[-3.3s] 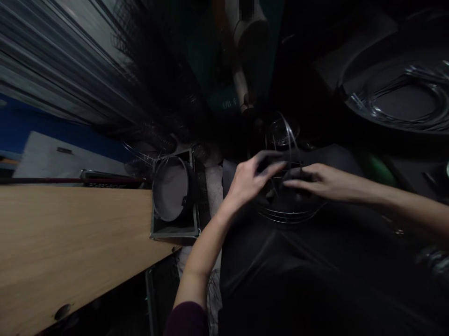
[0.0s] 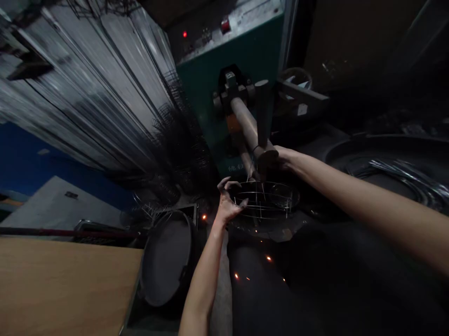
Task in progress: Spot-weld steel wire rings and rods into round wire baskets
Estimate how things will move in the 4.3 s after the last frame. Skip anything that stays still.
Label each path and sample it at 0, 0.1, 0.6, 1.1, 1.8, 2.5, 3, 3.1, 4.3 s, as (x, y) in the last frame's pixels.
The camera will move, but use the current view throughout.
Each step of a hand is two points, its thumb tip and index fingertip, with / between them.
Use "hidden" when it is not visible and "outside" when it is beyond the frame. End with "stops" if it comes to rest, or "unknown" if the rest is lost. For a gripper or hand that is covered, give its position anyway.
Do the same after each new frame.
round wire basket: (262, 197) (259, 199) (319, 263) (305, 280) (311, 285) outside (336, 331) (334, 324) (311, 275)
left hand: (250, 199)/(230, 181) (251, 204)/(234, 183) (281, 242)/(284, 225) (289, 241)/(283, 246) (294, 239)/(291, 242) (275, 240)/(277, 230) (272, 231)/(275, 218) (272, 229)/(277, 217) (251, 188)/(255, 184)
right hand: (256, 157)/(263, 155) (256, 156)/(264, 155) (299, 243)/(301, 246) (296, 271)/(286, 267) (316, 259)/(309, 259) (337, 245)/(320, 226) (318, 231)/(292, 215) (316, 229)/(291, 213) (285, 182)/(269, 177)

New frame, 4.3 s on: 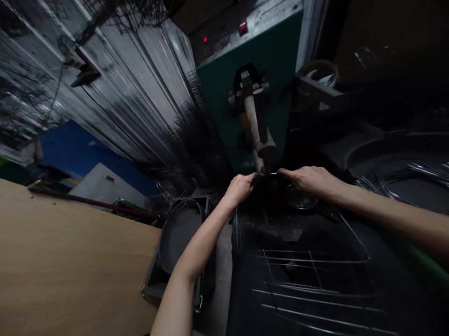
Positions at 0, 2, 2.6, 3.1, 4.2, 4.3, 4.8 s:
round wire basket: (305, 261) (298, 238) (283, 206) (259, 201) (252, 199) stops
left hand: (258, 180)/(262, 177) (247, 231)/(256, 233) (246, 203)/(247, 214) (229, 204)/(236, 207) (222, 200)/(229, 204) (221, 197)/(229, 202) (223, 194)/(228, 201)
right hand: (292, 178)/(278, 172) (396, 196)/(370, 192) unknown

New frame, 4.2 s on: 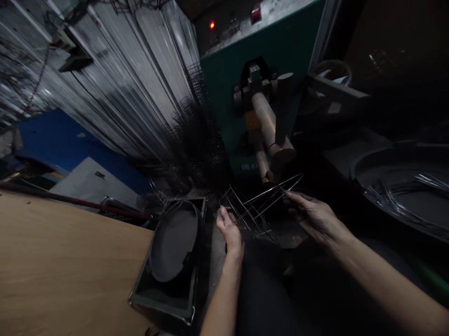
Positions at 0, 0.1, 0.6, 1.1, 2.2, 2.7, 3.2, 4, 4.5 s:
round wire basket: (255, 207) (255, 208) (256, 206) (249, 202) (274, 226) (275, 215) (265, 210) (257, 207) (256, 209)
left hand: (222, 206)/(229, 210) (221, 204)/(229, 209) (223, 200)/(228, 207) (216, 197)/(224, 202) (236, 222)/(245, 232) (241, 213)/(245, 215) (234, 209)/(240, 212) (225, 205)/(232, 208) (224, 201)/(232, 204)
right hand: (284, 192)/(287, 192) (284, 191)/(287, 189) (289, 190)/(292, 191) (283, 205)/(284, 210) unknown

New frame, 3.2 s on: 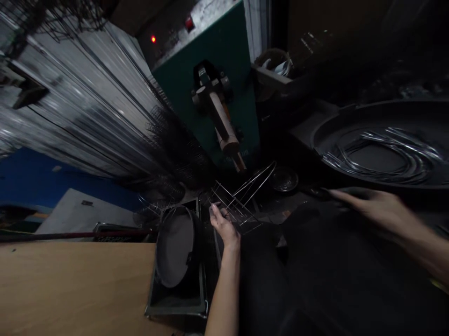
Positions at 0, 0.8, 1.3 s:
left hand: (212, 204)/(220, 205) (206, 202)/(214, 203) (205, 199)/(213, 199)
right hand: (317, 188)/(319, 191) (250, 179)/(253, 178) (250, 178)/(250, 177)

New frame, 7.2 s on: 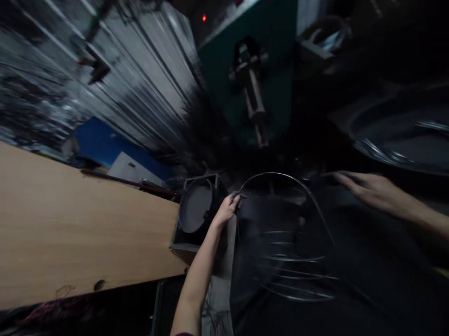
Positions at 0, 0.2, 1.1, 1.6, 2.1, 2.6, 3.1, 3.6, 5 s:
round wire basket: (288, 245) (298, 242) (295, 242) (291, 235) (288, 209) (288, 204) (291, 204) (293, 202) (296, 197)
left hand: (238, 194)/(243, 198) (252, 196)/(256, 194) (256, 187)/(260, 180) (255, 177)/(258, 173) (253, 158)/(258, 153) (253, 153)/(258, 151) (254, 149)/(256, 151) (255, 149)/(257, 150) (243, 158)/(248, 158)

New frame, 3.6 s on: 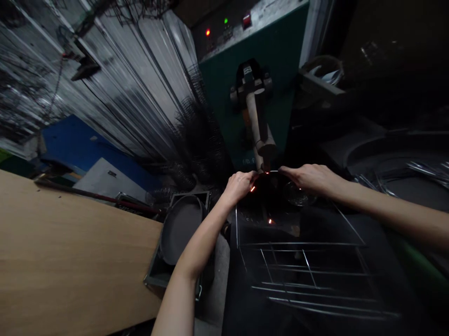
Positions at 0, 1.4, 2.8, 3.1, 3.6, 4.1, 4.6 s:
round wire basket: (300, 250) (306, 247) (264, 194) (257, 193) (251, 194) (252, 195) (249, 192)
short steel wire piece: hidden hidden hidden (286, 181) (274, 179) (272, 177) hidden
left hand: (257, 178)/(257, 178) (244, 190)/(248, 188) (235, 196)/(240, 199) (228, 197)/(232, 208) (223, 194)/(230, 204) (223, 190)/(228, 196) (221, 188)/(226, 193)
right hand: (289, 178)/(280, 172) (318, 182)/(316, 184) (361, 215)/(358, 215) (284, 183)/(286, 185) (276, 182)/(276, 182) (272, 179)/(273, 177) (287, 186)/(287, 184)

